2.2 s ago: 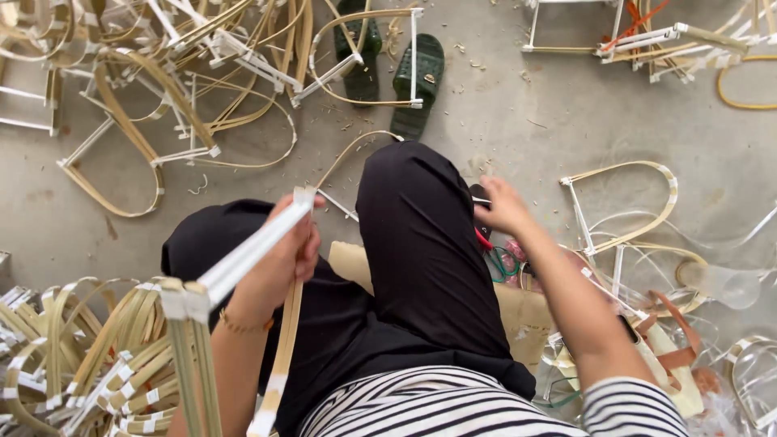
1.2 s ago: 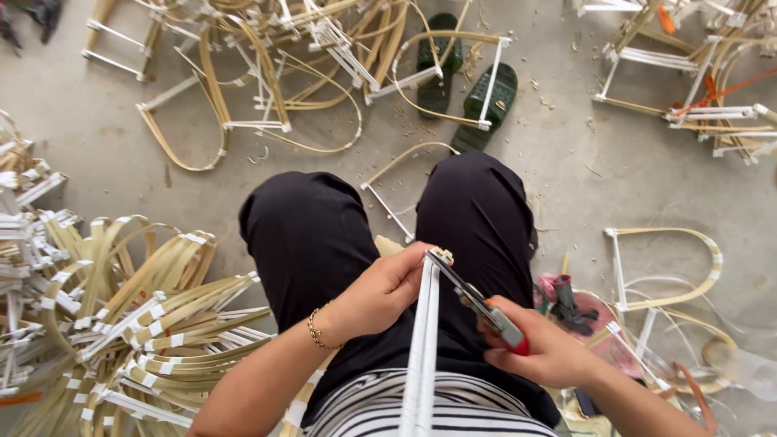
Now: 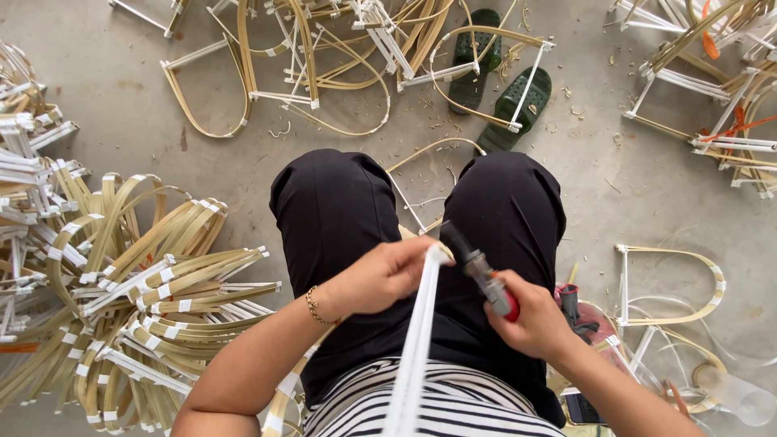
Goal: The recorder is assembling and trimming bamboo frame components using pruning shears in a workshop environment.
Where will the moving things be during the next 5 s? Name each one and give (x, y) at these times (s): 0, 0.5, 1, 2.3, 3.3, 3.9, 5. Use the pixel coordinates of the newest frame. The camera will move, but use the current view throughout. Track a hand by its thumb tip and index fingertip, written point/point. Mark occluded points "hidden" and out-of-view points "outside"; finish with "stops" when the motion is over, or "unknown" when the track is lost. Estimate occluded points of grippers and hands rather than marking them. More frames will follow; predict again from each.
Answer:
red-handled pruning shears: (483, 277) (570, 225) (527, 257) hidden hidden hidden hidden
U-shaped bamboo frame with white crossbars: (415, 342) outside hidden hidden hidden hidden hidden
U-shaped bamboo frame with white crossbars: hidden hidden hidden (481, 115) (670, 261) (501, 219) (491, 203)
left hand: (429, 274)/(449, 260) outside (444, 162)/(440, 147) (483, 142)/(501, 128) (497, 297)/(498, 252) (423, 195)/(416, 166) (402, 172)/(400, 147)
right hand: (489, 315)/(488, 280) (554, 254)/(577, 233) (581, 226)/(597, 211) (625, 264)/(696, 189) (577, 234)/(574, 207) (532, 280)/(529, 281) (530, 228)/(531, 221)

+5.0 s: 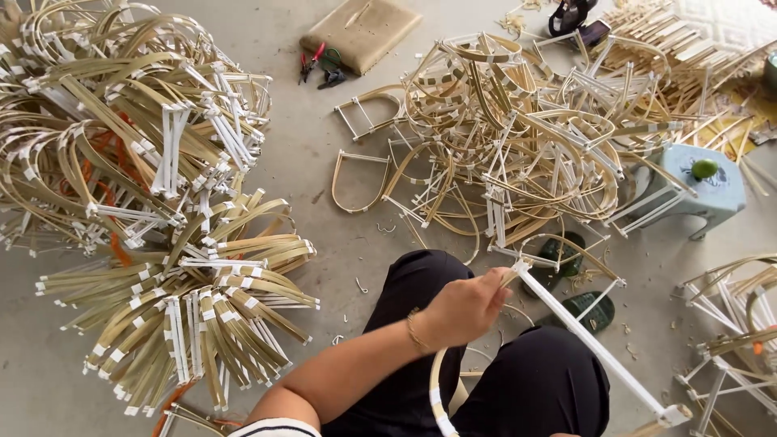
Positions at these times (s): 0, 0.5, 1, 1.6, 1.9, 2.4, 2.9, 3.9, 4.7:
red-handled pruning shears: hidden hidden hidden outside outside outside (523, 436) (567, 416) (519, 419)
U-shaped bamboo frame with white crossbars: (540, 364) (508, 388) (446, 398) (424, 402) (459, 436) (441, 425) outside (541, 148) hidden
left hand: (505, 290)/(509, 273) (588, 388)/(604, 396) (505, 365)/(512, 375) (501, 360)/(516, 361) (506, 373)/(523, 373) (480, 371)/(509, 362) (479, 374)/(502, 366) (485, 170)/(480, 168) (502, 276)/(504, 266)
right hand: (554, 418)/(556, 411) (542, 393)/(538, 372) unknown

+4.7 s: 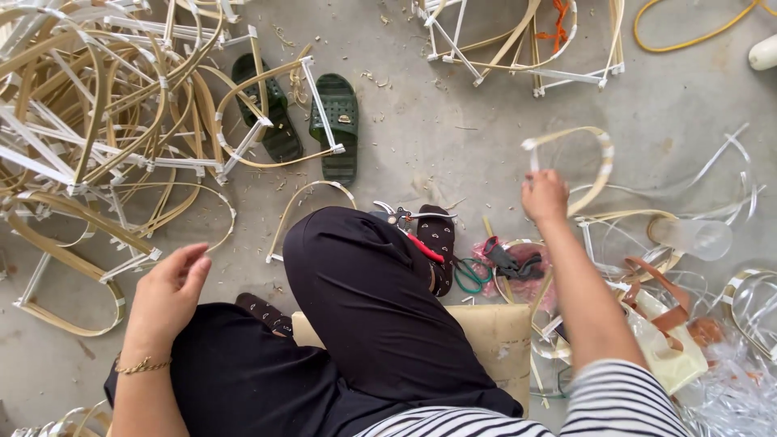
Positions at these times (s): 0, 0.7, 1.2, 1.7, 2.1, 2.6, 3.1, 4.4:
red-handled pruning shears: (410, 231) hidden hidden hidden hidden hidden (425, 227) outside
U-shaped bamboo frame with white crossbars: (571, 170) (260, 358) (248, 359) (255, 373) (331, 370) (367, 351) outside outside
left hand: (212, 263)/(207, 245) (223, 257)/(225, 232) (234, 264)/(250, 243) (203, 286)/(196, 256) outside/(277, 405) (249, 396)/(271, 331) (252, 287)/(275, 287) (269, 394)/(276, 362)
right hand: (524, 191)/(530, 182) (433, 368)/(405, 289) (362, 375)/(349, 318) (394, 349)/(386, 304) (427, 264)/(410, 225) (399, 284)/(380, 249) (425, 224)/(428, 189) (398, 398)/(370, 363)

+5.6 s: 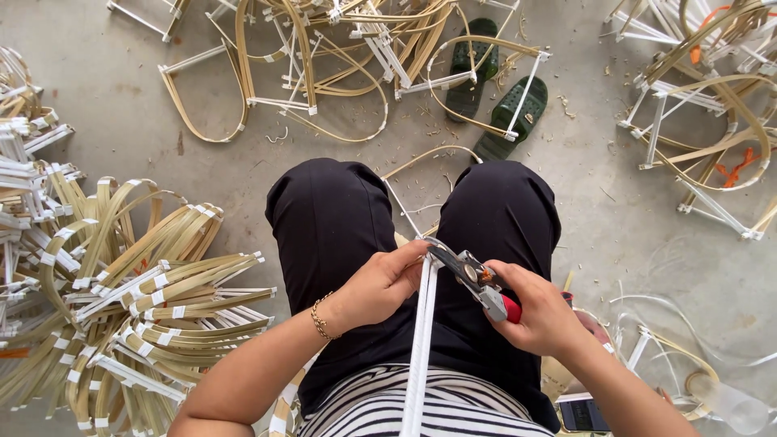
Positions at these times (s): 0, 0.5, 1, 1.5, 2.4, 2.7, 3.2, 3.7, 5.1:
red-handled pruning shears: (480, 285) (610, 197) (564, 254) (572, 241) hidden hidden hidden hidden hidden
U-shaped bamboo frame with white crossbars: (419, 346) outside hidden hidden hidden hidden hidden hidden hidden
thin U-shaped bamboo frame with white crossbar: hidden hidden hidden hidden (610, 155) (571, 185) stops
left hand: (425, 272)/(440, 247) outside (463, 187)/(463, 176) (447, 189)/(443, 172) (517, 177)/(534, 113) (472, 199)/(489, 179) (404, 162)/(423, 163) (424, 173)/(439, 155) (364, 178)/(384, 173)
right hand: (489, 306)/(486, 264) (559, 239)/(580, 208) (526, 268)/(539, 251) (637, 137)/(658, 127) (655, 248)/(652, 243) (655, 332)/(667, 280) (538, 330)/(542, 286) (548, 318)/(553, 274) (489, 326)/(497, 301)

